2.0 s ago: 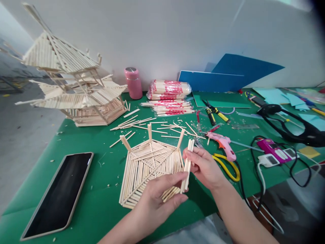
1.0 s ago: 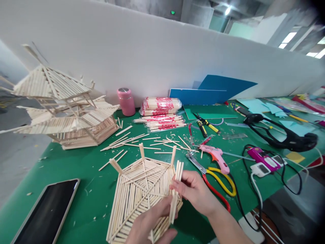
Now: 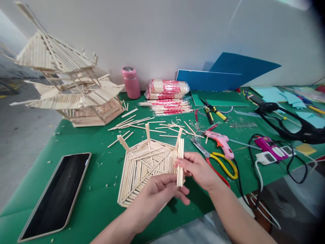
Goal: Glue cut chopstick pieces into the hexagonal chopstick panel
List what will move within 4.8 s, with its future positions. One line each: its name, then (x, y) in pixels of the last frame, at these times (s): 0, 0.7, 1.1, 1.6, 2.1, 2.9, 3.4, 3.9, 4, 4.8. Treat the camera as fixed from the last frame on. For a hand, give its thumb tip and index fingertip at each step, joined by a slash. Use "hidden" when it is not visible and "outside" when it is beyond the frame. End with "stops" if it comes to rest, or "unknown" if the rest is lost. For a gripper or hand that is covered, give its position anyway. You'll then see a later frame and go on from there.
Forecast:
cut wooden chopstick pieces: (180, 163) (181, 166) (181, 166) (179, 165) (178, 161) (180, 166) (180, 167) (178, 174) (179, 173) (173, 168)
left hand: (181, 184)/(187, 184) (186, 193)/(186, 204) (185, 197)/(182, 204) (183, 188)/(183, 195) (179, 176)/(176, 190) (182, 181)/(184, 193) (177, 176)/(181, 185) (182, 176)/(186, 189) (182, 175)/(184, 188) (176, 171)/(179, 180)
right hand: (176, 159)/(177, 168) (176, 164)/(178, 173) (176, 167)/(179, 175) (174, 167)/(180, 177) (172, 164)/(174, 174) (176, 166)/(180, 180) (178, 165)/(178, 177) (177, 166)/(179, 182) (177, 164)/(177, 180) (225, 167)/(219, 163)

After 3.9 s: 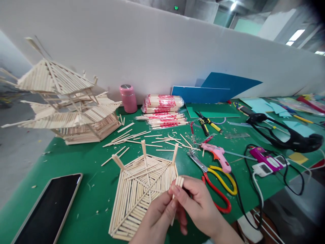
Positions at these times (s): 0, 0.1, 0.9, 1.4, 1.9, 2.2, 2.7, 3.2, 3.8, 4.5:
cut wooden chopstick pieces: (176, 197) (176, 194) (171, 189) (170, 189) (163, 190) (160, 191) (162, 192) (160, 190) stops
red and yellow handled scissors: (209, 174) (209, 174) (210, 175) (210, 191) (199, 193) (199, 196) (198, 198) (198, 196) (199, 197) (201, 200)
left hand: (180, 199)/(185, 214) (180, 198)/(183, 212) (174, 192)/(177, 202) (174, 190)/(176, 203) (164, 194)/(164, 210) (162, 195)/(163, 209) (164, 192)/(164, 212) (163, 190)/(164, 208) (163, 190)/(164, 204) (163, 191)/(164, 204)
right hand: (175, 187)/(177, 206) (174, 186)/(175, 203) (224, 182)/(219, 178) (210, 207)/(205, 180) (202, 216)/(199, 181) (204, 220)/(199, 183) (204, 224)/(198, 186) (204, 221)/(198, 184) (205, 222)/(199, 183) (202, 209)/(205, 197)

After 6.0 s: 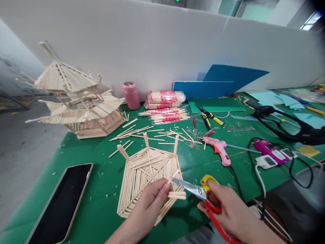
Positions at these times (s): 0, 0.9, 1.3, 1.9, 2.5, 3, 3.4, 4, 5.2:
cut wooden chopstick pieces: (171, 188) (169, 207) (175, 210) (176, 203) (170, 182) (172, 176) (178, 174) (177, 180) (149, 186)
red and yellow handled scissors: (205, 197) (216, 201) (210, 209) (209, 202) (203, 187) (208, 168) (206, 163) stops
left hand: (170, 183)/(169, 199) (170, 209)/(171, 218) (175, 214)/(176, 234) (174, 210)/(174, 228) (171, 183)/(170, 202) (174, 176)/(173, 192) (183, 172)/(185, 182) (181, 176)/(186, 184) (153, 182)/(157, 183)
right hand: (201, 202)/(208, 200) (215, 218)/(215, 194) (210, 228)/(213, 201) (206, 218)/(210, 206) (201, 199)/(205, 182) (211, 174)/(212, 166) (188, 171)/(184, 172) (174, 167)/(179, 178) (158, 169)/(165, 178)

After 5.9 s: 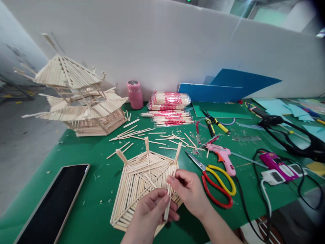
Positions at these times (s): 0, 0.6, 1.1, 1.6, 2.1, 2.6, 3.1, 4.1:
cut wooden chopstick pieces: (170, 193) (175, 201) (158, 191) (173, 205) (172, 201) (167, 199) (168, 196) (164, 199)
pink hot glue gun: (221, 155) (221, 155) (221, 155) (221, 155) (221, 155) (229, 153) (238, 144) (210, 177)
left hand: (173, 195)/(173, 200) (178, 193)/(177, 203) (160, 188)/(162, 189) (176, 196)/(176, 207) (174, 195)/(172, 198) (167, 193)/(165, 196) (168, 191)/(166, 192) (164, 194)/(162, 198)
right hand: (170, 179)/(177, 192) (175, 177)/(178, 191) (163, 179)/(169, 186) (173, 181)/(176, 194) (214, 166)/(214, 163) (231, 163)/(230, 163) (241, 152)/(238, 153) (207, 199)/(200, 187)

